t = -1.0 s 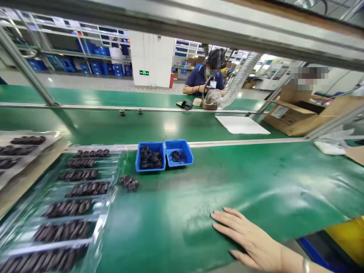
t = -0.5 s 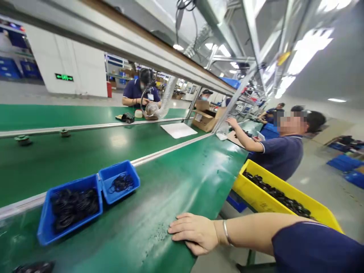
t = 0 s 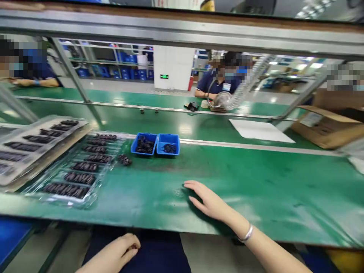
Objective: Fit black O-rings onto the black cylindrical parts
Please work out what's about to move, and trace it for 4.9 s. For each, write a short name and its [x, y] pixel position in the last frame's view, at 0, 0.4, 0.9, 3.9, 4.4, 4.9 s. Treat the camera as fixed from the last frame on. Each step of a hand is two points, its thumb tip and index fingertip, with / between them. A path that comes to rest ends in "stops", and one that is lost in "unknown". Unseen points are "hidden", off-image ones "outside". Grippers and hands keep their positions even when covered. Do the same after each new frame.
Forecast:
blue crate of black cylindrical parts: [11, 241] [11, 241] [11, 241] [11, 241] outside outside
left hand: [142, 245]/[140, 247] [138, 164]/[129, 151] [133, 155]/[132, 150] unknown
right hand: [192, 196]/[185, 186] [173, 176]/[167, 174] [176, 174]/[171, 175] unknown

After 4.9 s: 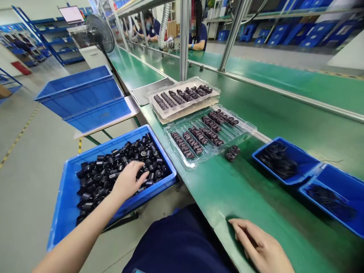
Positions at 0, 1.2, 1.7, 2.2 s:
black cylindrical part: hidden hidden [150, 151] [141, 154]
left hand: [148, 173]/[146, 166] [158, 160]/[160, 155] [156, 152]/[153, 149] [140, 136]/[146, 138]

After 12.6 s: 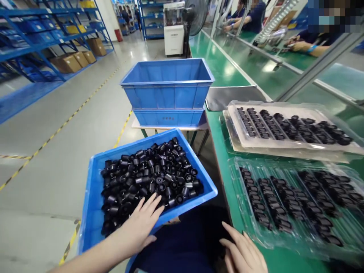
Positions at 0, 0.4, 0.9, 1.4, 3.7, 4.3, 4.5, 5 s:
blue crate of black cylindrical parts: [148, 184] [149, 175] [162, 158] [160, 152] [200, 185] stops
left hand: [154, 232]/[167, 207] [143, 210]/[154, 205] [153, 185]/[162, 182] [156, 177]/[163, 175] unknown
right hand: [227, 251]/[220, 240] [206, 221]/[207, 201] [197, 192]/[200, 182] [204, 186]/[203, 173] unknown

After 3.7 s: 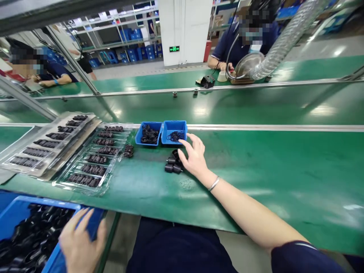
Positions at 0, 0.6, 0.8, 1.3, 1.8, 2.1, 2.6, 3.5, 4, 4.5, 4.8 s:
black cylindrical part: [169, 168] [169, 168] [169, 168] [168, 163] [168, 159] [167, 158] [168, 161] [158, 156] [164, 159] [156, 152] [159, 150]
black cylindrical part: [171, 161] [171, 161] [171, 161] [173, 157] [174, 154] [173, 153] [175, 156] [165, 151] [169, 155] stops
black cylindrical part: [177, 170] [177, 170] [177, 170] [179, 164] [181, 158] [181, 157] [182, 158] [175, 153] stops
black cylindrical part: hidden [181, 159] [181, 159] [184, 160] [187, 161] [186, 161] [186, 161] [184, 154] [181, 156] [188, 150] [190, 151]
black cylindrical part: hidden [177, 153] [177, 153] hidden hidden hidden hidden [191, 159] [188, 161] [196, 155] [198, 156]
right hand: [180, 151]/[179, 142] [187, 146]/[186, 145] [191, 143]/[190, 144] [181, 166]/[177, 152] [181, 164]/[178, 154] [181, 163]/[179, 156] [178, 162]/[179, 156] [179, 158]/[179, 152] [177, 161]/[176, 152] [185, 154]/[186, 148] [186, 154]/[190, 148]

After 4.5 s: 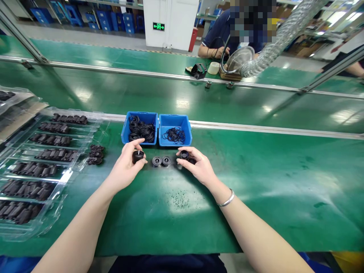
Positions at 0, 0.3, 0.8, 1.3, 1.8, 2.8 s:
black cylindrical part: [138, 156] [143, 154] [137, 152] [144, 162] stops
black cylindrical part: [184, 155] [186, 156] [179, 161] [173, 162] stops
left hand: [145, 157]/[144, 140] [150, 157]/[145, 143] [135, 147]/[138, 144] [150, 165]/[151, 155] [152, 168]/[153, 152] [154, 167]/[154, 152]
right hand: [178, 160]/[179, 151] [180, 159]/[184, 150] [176, 166]/[176, 158] [176, 169]/[175, 154] [195, 147]/[189, 155] [187, 157]/[189, 149]

